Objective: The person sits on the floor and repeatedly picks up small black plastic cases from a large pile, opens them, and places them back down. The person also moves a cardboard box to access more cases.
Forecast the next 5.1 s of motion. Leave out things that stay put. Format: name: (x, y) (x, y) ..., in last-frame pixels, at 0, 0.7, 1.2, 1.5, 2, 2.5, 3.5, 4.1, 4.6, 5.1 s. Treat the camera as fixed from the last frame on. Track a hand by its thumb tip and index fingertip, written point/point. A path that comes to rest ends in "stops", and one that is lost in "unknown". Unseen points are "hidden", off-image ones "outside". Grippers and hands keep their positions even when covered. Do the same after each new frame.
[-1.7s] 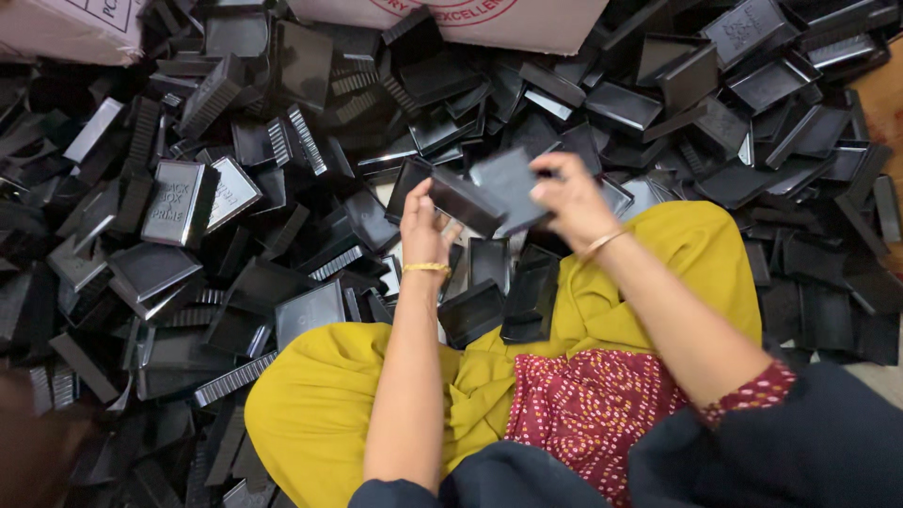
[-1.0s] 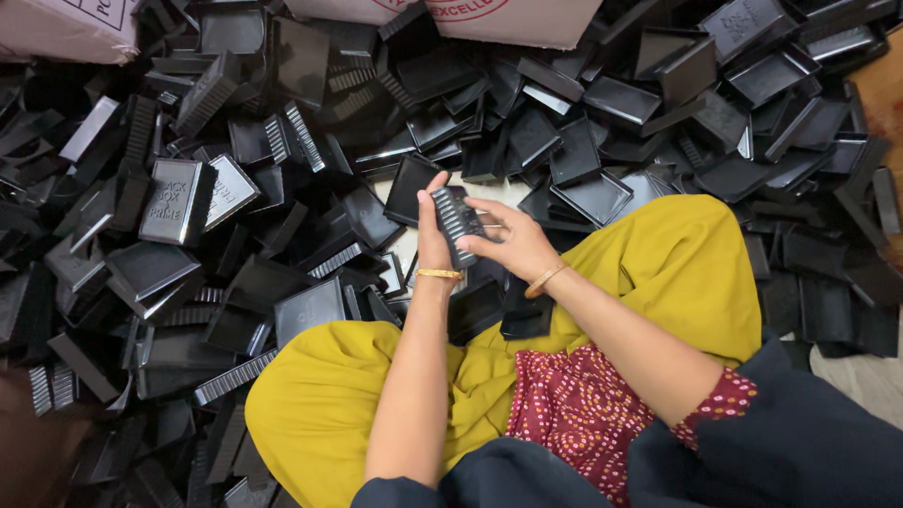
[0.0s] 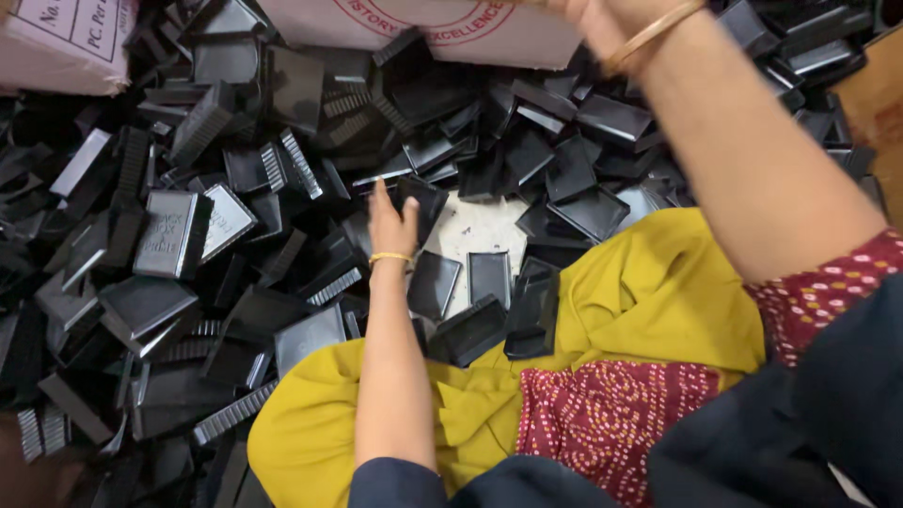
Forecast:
black plastic case half: (420, 206) (406, 235) (450, 248) (452, 241) (450, 262) (432, 213) hidden hidden hidden hidden
black plastic case lid: (488, 278) (489, 273) (470, 227) (465, 238) (454, 261) (434, 211) hidden hidden hidden hidden
black plastic case half: (433, 284) (433, 284) (433, 284) (433, 284) (433, 284) (433, 284) (449, 268) (408, 233) (453, 254) (528, 227)
black plastic case lid: hidden hidden hidden hidden hidden hidden (466, 227) (466, 227) (473, 241) (531, 224)
left hand: (415, 191)/(383, 167) (390, 219)/(377, 196) (412, 213)/(437, 205) (409, 212)/(438, 201) (391, 219)/(414, 232) (393, 214)/(404, 220) (434, 244)/(427, 232) (367, 214)/(381, 192) (418, 213)/(448, 207) (485, 267)/(465, 237)

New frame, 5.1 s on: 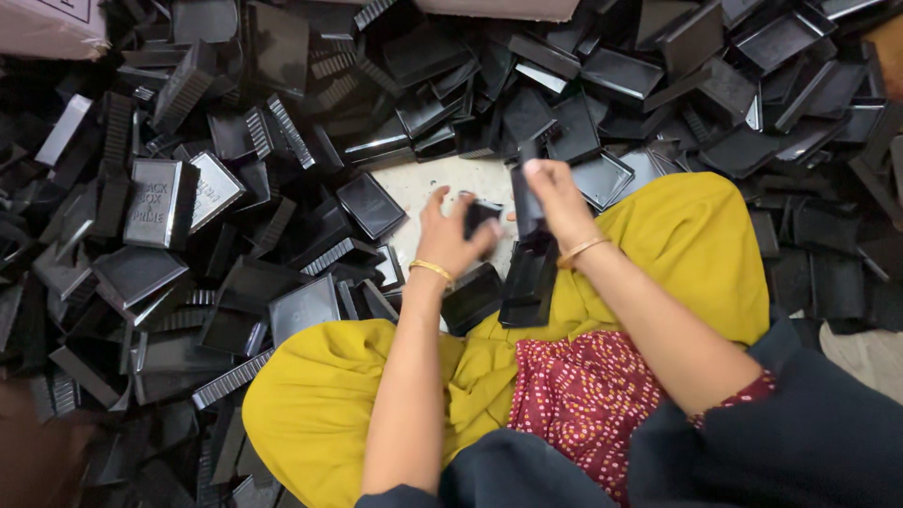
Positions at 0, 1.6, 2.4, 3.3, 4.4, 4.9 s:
black plastic case half: (483, 220) (457, 231) hidden hidden hidden hidden
black plastic case half: hidden (431, 183) (431, 183) (416, 210) hidden hidden
black plastic case lid: hidden hidden (495, 237) (436, 195) hidden hidden
black plastic case lid: hidden hidden (515, 287) (515, 287) (515, 287) (486, 277)
left hand: (486, 238)/(465, 207) (412, 181)/(449, 194) (449, 221)/(447, 214) (380, 176)/(414, 166) (465, 271)/(466, 256) (426, 229)/(423, 203)
right hand: (529, 174)/(532, 165) (468, 233)/(461, 222) unknown

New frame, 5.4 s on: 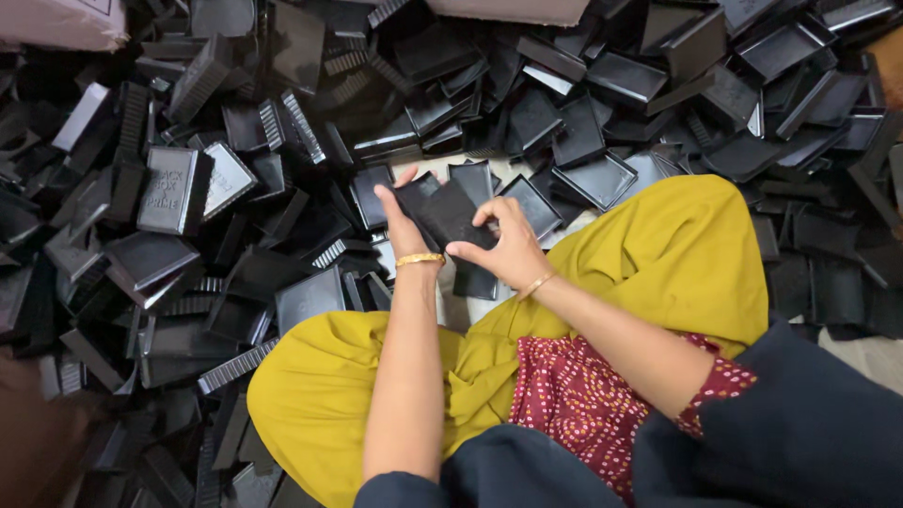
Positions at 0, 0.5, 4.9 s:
cardboard box: (494, 10) (494, 10) outside
black plastic case half: (419, 205) (446, 216) hidden
left hand: (383, 185)/(417, 167) (413, 181)/(446, 170) (240, 41)/outside
right hand: (453, 242)/(480, 210) (465, 222)/(462, 200) unknown

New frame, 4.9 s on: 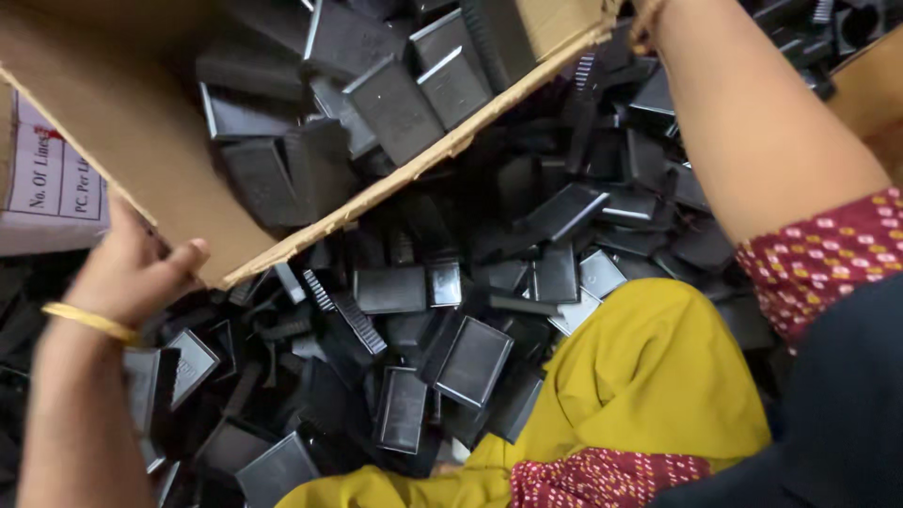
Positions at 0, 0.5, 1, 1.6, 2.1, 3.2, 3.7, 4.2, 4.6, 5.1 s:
cardboard box: (303, 99) (346, 99) (367, 157) stops
black plastic case half: hidden hidden hidden (421, 349) (466, 352) hidden hidden hidden hidden hidden
black plastic case lid: hidden hidden hidden (529, 306) (479, 353) hidden hidden hidden hidden hidden
black plastic case half: hidden hidden hidden hidden hidden hidden (420, 338) (426, 362) (436, 368) (439, 385)
black plastic case lid: hidden hidden hidden hidden hidden hidden (456, 328) (454, 354) (445, 365) (442, 387)
left hand: (205, 233)/(133, 159) (195, 179)/(130, 111) (366, 259)/(369, 229) (397, 333)/(399, 295) (422, 335)/(442, 306) (442, 321)/(431, 311) (429, 383)/(389, 307) (387, 348)/(412, 318) (399, 356)/(430, 330) (373, 360)/(399, 354)

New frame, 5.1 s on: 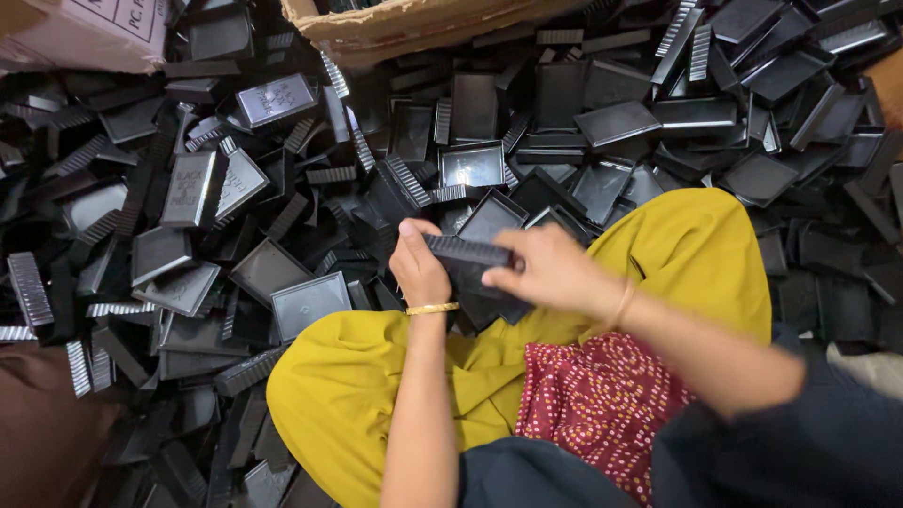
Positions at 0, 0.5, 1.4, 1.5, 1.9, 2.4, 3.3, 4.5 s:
black plastic case half: hidden hidden (460, 233) (455, 235) (482, 267) (525, 284) hidden hidden
black plastic case lid: hidden hidden (479, 229) (474, 232) (485, 270) (528, 286) hidden hidden
black plastic case half: hidden hidden hidden hidden hidden hidden (479, 187) (495, 232)
black plastic case lid: hidden hidden hidden hidden hidden hidden (524, 180) (517, 221)
left hand: (407, 226)/(429, 230) (458, 211)/(454, 199) (425, 218)/(442, 201) (421, 222)/(439, 199) (450, 213)/(449, 222) (442, 187)/(434, 182) (485, 221)/(470, 182) (471, 214)/(471, 172)
right hand: (485, 278)/(494, 253) (553, 139)/(554, 124) (468, 255)/(483, 209) (463, 263)/(479, 217) (494, 259)/(482, 253) (532, 266)/(532, 242) (518, 226)/(546, 201) (514, 246)/(528, 185)

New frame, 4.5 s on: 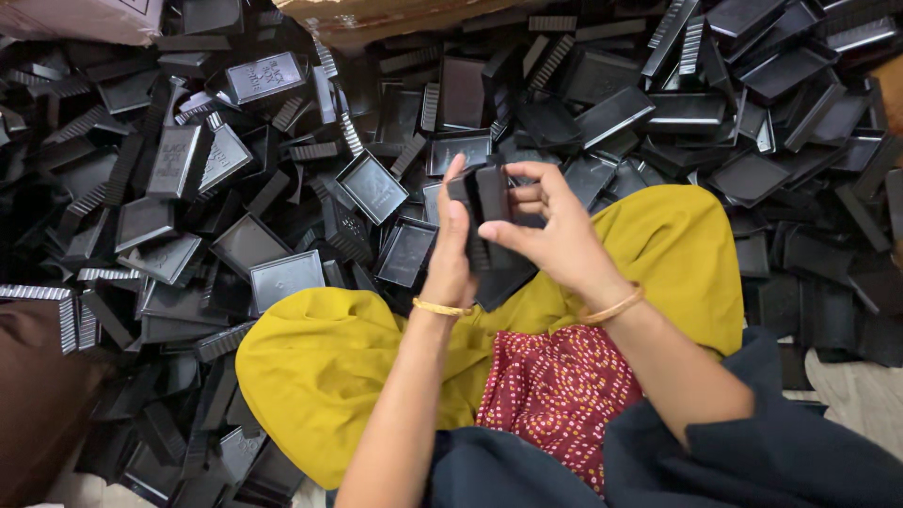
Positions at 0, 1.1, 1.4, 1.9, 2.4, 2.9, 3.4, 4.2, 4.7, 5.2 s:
black plastic case half: hidden (467, 226) (408, 169) (460, 183) (473, 206) (459, 249) hidden hidden hidden hidden
black plastic case lid: hidden (502, 275) (491, 280) (488, 211) (484, 203) (464, 252) hidden hidden hidden hidden
black plastic case lid: hidden hidden hidden hidden hidden hidden hidden (488, 249) (483, 233) (465, 257)
left hand: (445, 199)/(453, 157) (450, 211)/(442, 181) (399, 173)/(389, 120) (480, 180)/(463, 147) (442, 172)/(466, 165) (442, 198)/(418, 228) (464, 233)/(445, 241) (457, 202)/(478, 182) (452, 198)/(484, 180) (403, 198)/(431, 220)

